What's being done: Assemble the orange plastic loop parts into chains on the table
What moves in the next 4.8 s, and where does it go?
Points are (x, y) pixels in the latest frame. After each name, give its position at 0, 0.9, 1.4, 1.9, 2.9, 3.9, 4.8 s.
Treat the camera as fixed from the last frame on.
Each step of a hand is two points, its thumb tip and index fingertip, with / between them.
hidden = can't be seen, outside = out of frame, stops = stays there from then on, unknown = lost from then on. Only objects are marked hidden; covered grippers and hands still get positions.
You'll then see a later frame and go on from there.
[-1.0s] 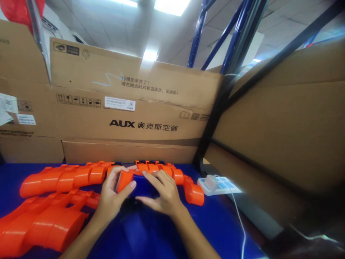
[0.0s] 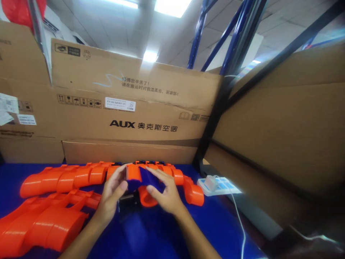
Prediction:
orange plastic loop part: (143, 186) (146, 174) (197, 164) (189, 170) (186, 169) stops
orange plastic loop part: (178, 176) (178, 176) (178, 176) (178, 176) (176, 177) (132, 176) (123, 186)
left hand: (127, 178)/(128, 164) (119, 166)/(126, 167) (121, 169)/(125, 166) (121, 170)/(127, 167) (120, 170)/(124, 167) (133, 168)/(134, 162) unknown
right hand: (147, 187)/(146, 167) (153, 180)/(156, 166) (193, 159)/(201, 163) (189, 165)/(195, 168) (176, 182)/(173, 168) (142, 199)/(142, 171) (136, 199)/(130, 195)

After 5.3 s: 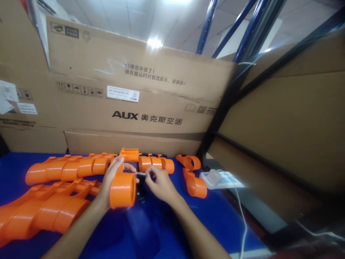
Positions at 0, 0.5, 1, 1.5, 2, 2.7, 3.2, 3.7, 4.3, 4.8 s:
orange plastic loop part: (123, 183) (132, 192) (133, 193) (134, 193) (135, 194) (121, 182) (127, 187) (138, 197) (134, 196) (127, 188)
thin metal blade: (141, 175) (158, 158) (156, 160) (151, 158) (142, 159) (125, 149) (131, 153) (143, 160) (140, 159) (130, 152)
black plastic bar: hidden hidden hidden hidden hidden hidden (151, 169) (146, 164) (140, 163) (130, 156)
left hand: (125, 158)/(130, 165) (137, 166)/(135, 166) (137, 166)/(136, 166) (137, 166)/(137, 165) (139, 167)/(140, 163) (123, 156)/(126, 160) (129, 160)/(129, 160) (141, 170)/(141, 165) (139, 169)/(139, 167) (130, 164)/(129, 166)
right hand: (147, 175)/(147, 177) (161, 160)/(160, 161) (159, 161)/(156, 163) (160, 162)/(158, 154) (150, 169)/(147, 158) (146, 205)/(142, 197) (156, 172)/(154, 168) (153, 168)/(152, 161) (152, 168)/(152, 154) (146, 195)/(144, 190)

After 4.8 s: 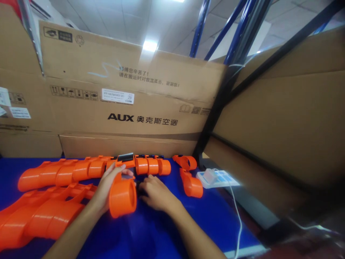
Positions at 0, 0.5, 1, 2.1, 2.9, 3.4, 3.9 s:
orange plastic loop part: (122, 191) (126, 194) (129, 201) (131, 205) (130, 211) (128, 214) (122, 205)
thin metal blade: (126, 154) (127, 157) (132, 162) (136, 165) (139, 165) hidden hidden
black plastic bar: (126, 158) (127, 161) (132, 167) (136, 169) (137, 170) hidden hidden
small blue end cap: hidden (144, 174) (150, 165) (145, 174) (151, 173) (139, 173) (125, 166)
left hand: (126, 166)/(125, 168) (130, 167)/(128, 166) (134, 170)/(135, 167) (138, 174)/(137, 166) (139, 175)/(139, 167) (140, 176)/(143, 167) (125, 163)/(132, 164)
right hand: (142, 196)/(140, 191) (145, 179)/(146, 176) (149, 169)/(156, 162) (143, 176)/(150, 179) (154, 168)/(151, 165) (143, 174)/(145, 168) (141, 186)/(149, 193)

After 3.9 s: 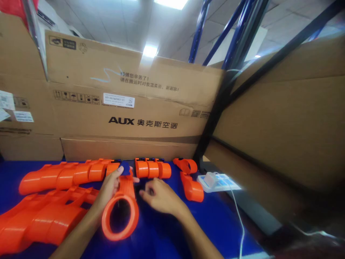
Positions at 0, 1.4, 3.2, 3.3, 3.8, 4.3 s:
orange plastic loop part: (122, 209) (149, 198) (131, 178) (131, 178) (137, 195) (154, 163)
small blue end cap: (125, 169) (134, 177) hidden hidden hidden hidden
dark blue plastic cover: hidden (146, 167) (140, 181) (141, 181) (133, 172) (144, 150)
left hand: (126, 166)/(132, 167) (134, 177)/(134, 166) (131, 175)/(125, 166) (130, 173)/(127, 163) (124, 168)/(126, 166) (117, 163)/(125, 161)
right hand: (141, 190)/(149, 196) (152, 171)/(149, 166) (140, 193)/(141, 168) (141, 191)/(143, 166) (149, 182)/(142, 166) (164, 165)/(164, 160)

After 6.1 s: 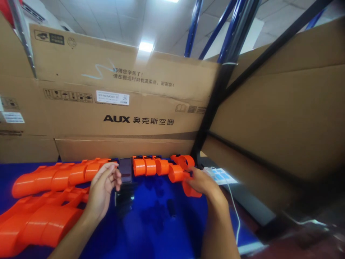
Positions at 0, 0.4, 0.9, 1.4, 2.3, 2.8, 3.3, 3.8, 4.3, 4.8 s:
orange plastic loop part: (190, 187) (190, 175) (177, 171) (143, 176) (95, 185) (98, 187) (104, 191) (111, 198) (112, 198) (119, 201)
thin metal blade: hidden hidden hidden hidden hidden hidden (131, 171) (141, 166) (148, 164) (146, 163)
left hand: (114, 167)/(117, 165) (115, 167)/(117, 166) (118, 167)/(121, 165) (130, 171)/(126, 160) (98, 157)/(105, 164) (103, 158)/(109, 165) (112, 160)/(119, 166) (121, 165)/(134, 172) (122, 166)/(130, 171) (127, 170)/(130, 166)
right hand: (187, 177)/(186, 171) (191, 167)/(189, 164) (177, 165)/(176, 163) (142, 183)/(140, 180) (119, 208)/(117, 189) (117, 198)/(120, 199) (140, 168)/(136, 170) (138, 170)/(135, 167) (150, 162)/(149, 167) (151, 163)/(147, 169)

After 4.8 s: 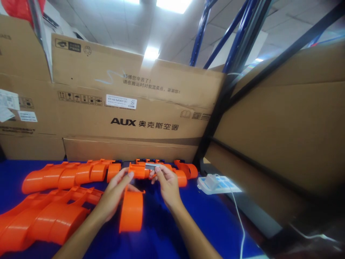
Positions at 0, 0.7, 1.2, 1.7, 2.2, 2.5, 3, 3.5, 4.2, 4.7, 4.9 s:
orange plastic loop part: (132, 201) (131, 201) (131, 199) (127, 202) (116, 190) (117, 191) (126, 199) (132, 208) (131, 207) (132, 208) (127, 207)
thin metal blade: (151, 166) (149, 165) (143, 164) (138, 165) (124, 156) (125, 156) (132, 163) (140, 168) (140, 168) (139, 169) (131, 166)
black plastic bar: hidden hidden hidden hidden hidden hidden (148, 170) (143, 173) (142, 173) (139, 173) (131, 171)
left hand: (134, 172)/(136, 168) (133, 171)/(136, 170) (132, 170)/(135, 167) (132, 170)/(135, 169) (118, 162)/(120, 170) (119, 163)/(117, 174) (129, 168)/(130, 166) (138, 176)/(139, 169) (138, 176)/(140, 170) (139, 178)/(139, 170) (136, 177)/(134, 170)
right hand: (156, 167)/(152, 172) (155, 167)/(149, 167) (153, 173)/(149, 165) (149, 175)/(144, 168) (137, 203)/(134, 196) (133, 204)/(130, 197) (155, 171)/(154, 167) (150, 175)/(148, 172) (150, 176)/(147, 171) (152, 176)/(145, 170) (152, 175)/(147, 174)

